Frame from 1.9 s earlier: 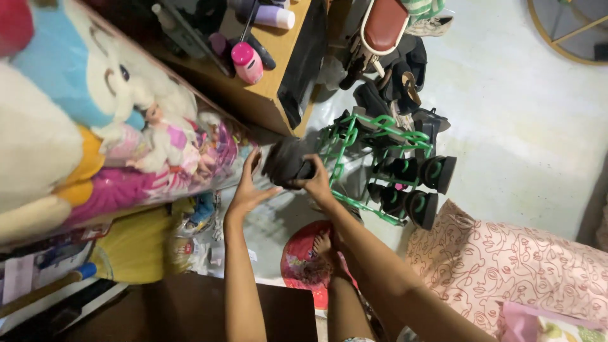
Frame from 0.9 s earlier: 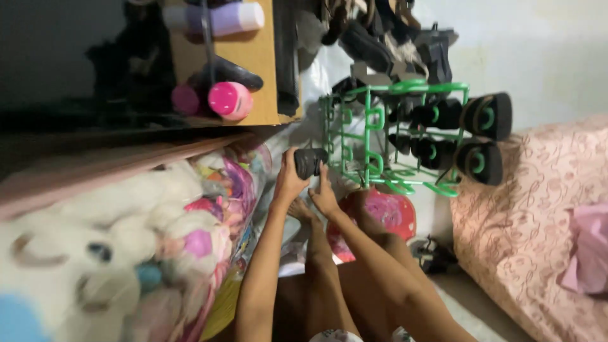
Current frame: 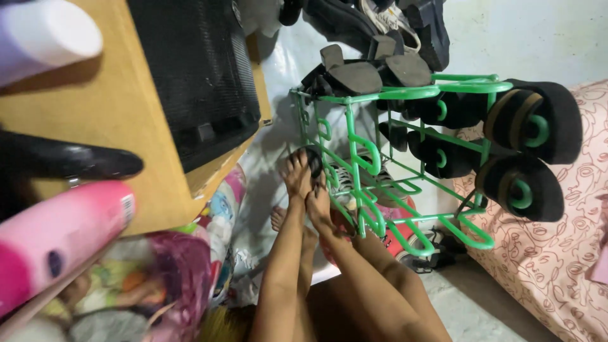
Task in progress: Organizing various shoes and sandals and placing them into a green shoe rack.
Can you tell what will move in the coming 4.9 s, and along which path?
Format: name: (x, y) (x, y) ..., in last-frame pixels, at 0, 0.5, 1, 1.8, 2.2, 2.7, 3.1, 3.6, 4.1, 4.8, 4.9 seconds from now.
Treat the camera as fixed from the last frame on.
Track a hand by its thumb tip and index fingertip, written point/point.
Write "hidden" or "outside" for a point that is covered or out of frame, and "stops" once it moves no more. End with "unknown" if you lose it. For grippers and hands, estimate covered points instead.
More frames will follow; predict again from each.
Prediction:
black leather shoe: (310, 162) (301, 153) (313, 156) (324, 165) hidden hidden hidden hidden hidden hidden hidden
left hand: (310, 163)/(302, 148) (329, 167)/(325, 148) (314, 167)/(315, 147) (290, 193)/(288, 180) (420, 240)/(411, 206) outside outside outside unknown
right hand: (314, 192)/(323, 168) (320, 183)/(325, 163) (320, 196)/(318, 174) (331, 199)/(330, 173) (497, 249)/(501, 199) outside outside outside outside unknown

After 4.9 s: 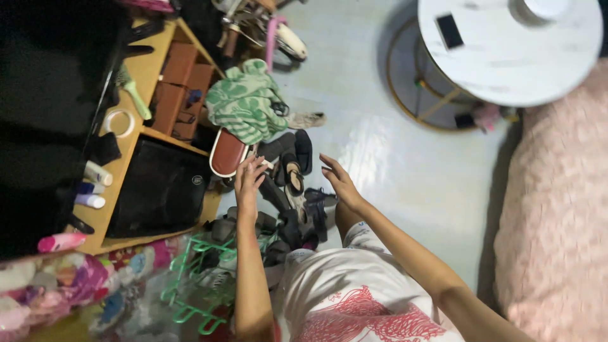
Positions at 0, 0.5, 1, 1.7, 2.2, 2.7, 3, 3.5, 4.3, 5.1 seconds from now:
black chunky-heeled shoe: (289, 226) (289, 226) (289, 226) (289, 226) (289, 226) (289, 226) (289, 226) (301, 240) (317, 257) (358, 306)
left hand: (248, 166)/(253, 156) (256, 188)/(251, 182) (341, 264)/(327, 260) (368, 274)/(353, 266) (340, 260)/(330, 255) (304, 248)/(300, 244) (300, 252)/(297, 250) (305, 254)/(302, 252) (336, 263)/(335, 258) (383, 319)/(380, 310)
right hand: (324, 171)/(320, 155) (313, 130)/(299, 121) (349, 146)/(333, 143) (374, 147)/(356, 146) (336, 172)/(321, 174) (307, 208)/(297, 207) (300, 221)/(290, 223) (308, 227)/(303, 225) (337, 262)/(323, 255) (376, 267)/(359, 271)

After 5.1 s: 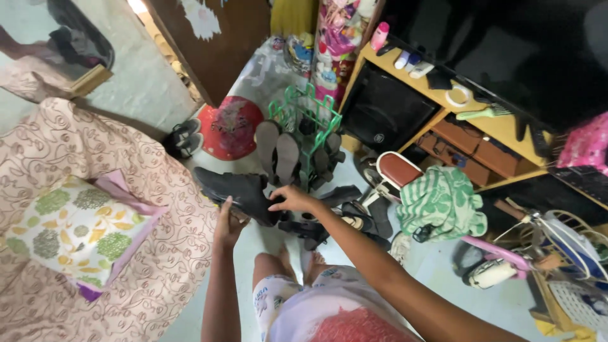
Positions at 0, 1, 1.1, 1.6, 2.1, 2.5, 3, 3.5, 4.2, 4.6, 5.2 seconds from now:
black chunky-heeled shoe: (236, 193) (191, 108) (191, 102) (229, 52) outside outside (304, 13) (339, 47) (351, 98) (352, 114) (349, 123)
left hand: (227, 201)/(231, 204) (188, 116)/(178, 98) (187, 110)/(185, 99) (217, 59)/(216, 35) outside outside outside (347, 42)/(345, 48) (351, 101)/(351, 102) (341, 122)/(348, 117) (339, 122)/(344, 126)
right hand: (269, 210)/(269, 199) (224, 96)/(221, 112) (219, 87)/(219, 98) (259, 58)/(248, 56) (275, 3)/(276, 1) outside (310, 44)/(319, 49) (329, 57)/(341, 64) (339, 86)/(345, 97) (344, 103)/(347, 110) (343, 111)/(342, 121)

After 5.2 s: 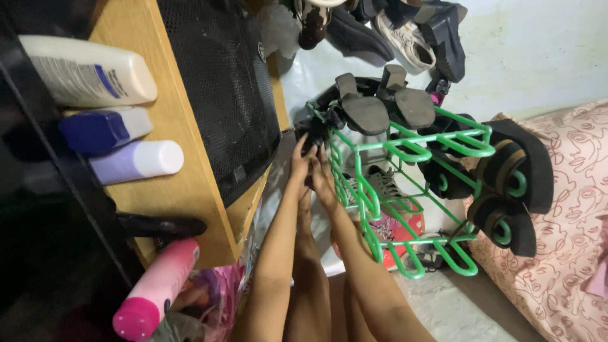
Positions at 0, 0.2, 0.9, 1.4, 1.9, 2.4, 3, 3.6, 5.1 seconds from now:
left hand: (316, 147)/(308, 133) (316, 145)/(312, 130) (308, 161)/(310, 144) (328, 181)/(328, 162) outside outside outside outside outside
right hand: (316, 159)/(323, 144) (315, 159)/(322, 143) (328, 160)/(332, 148) (354, 204)/(362, 174) outside outside outside outside unknown

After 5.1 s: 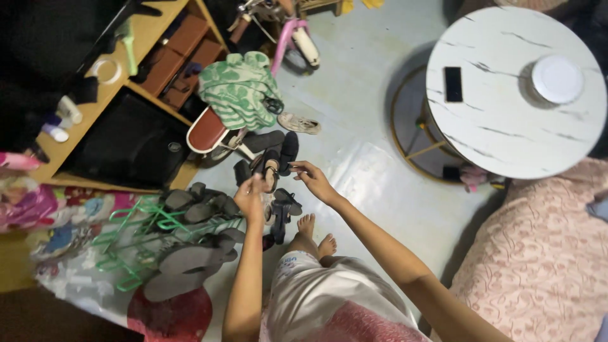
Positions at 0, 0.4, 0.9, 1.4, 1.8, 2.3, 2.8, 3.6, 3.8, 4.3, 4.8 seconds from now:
black shoe with tan insole: (271, 172) (271, 172) (271, 172) (271, 172) (271, 172) (271, 172) (271, 172) (272, 171) (275, 189) (288, 197) (286, 209)
left hand: (259, 179)/(259, 177) (246, 174)/(243, 172) (254, 176)/(246, 177) (279, 173)/(261, 180) (282, 188)/(267, 192) (285, 197)/(274, 201) (280, 202)/(272, 208) (292, 209)/(286, 209) (289, 214)/(284, 213) (307, 204)/(276, 205) (303, 208)/(276, 218)
right hand: (301, 173)/(291, 163) (281, 163)/(273, 151) (295, 136)/(291, 133) (307, 118)/(294, 107) (298, 144)/(284, 135) (281, 173)/(275, 168) (278, 192)/(267, 190) (275, 182)/(268, 187) (278, 184)/(270, 184) (288, 190)/(277, 193) (284, 203)/(266, 202)

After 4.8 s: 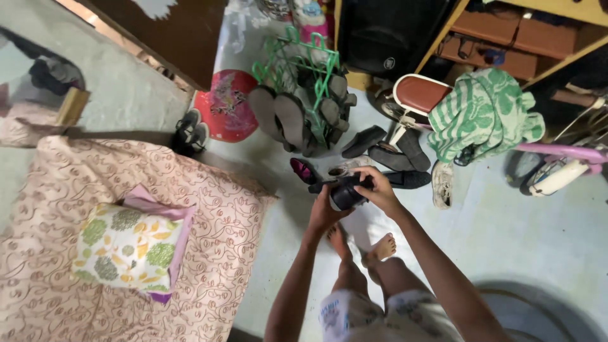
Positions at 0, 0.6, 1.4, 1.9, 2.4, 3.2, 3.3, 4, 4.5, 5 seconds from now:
black shoe with tan insole: (349, 192) (331, 159) (331, 107) (329, 100) (329, 86) (316, 87) (315, 88) (315, 85) (319, 80) (335, 70)
left hand: (354, 209)/(336, 184) (341, 176)/(314, 164) (316, 104)/(309, 111) (326, 125)/(309, 133) (344, 110)/(318, 99) (320, 109)/(311, 106) (325, 108)/(313, 104) (318, 109)/(310, 105) (329, 124)/(316, 120) (329, 120)/(327, 117)
right hand: (355, 190)/(352, 171) (339, 145)/(331, 130) (356, 89)/(362, 91) (339, 81)/(338, 60) (327, 88)/(316, 53) (310, 85)/(306, 60) (309, 86)/(305, 60) (306, 92)/(303, 71) (316, 88)/(310, 55) (355, 103)/(355, 80)

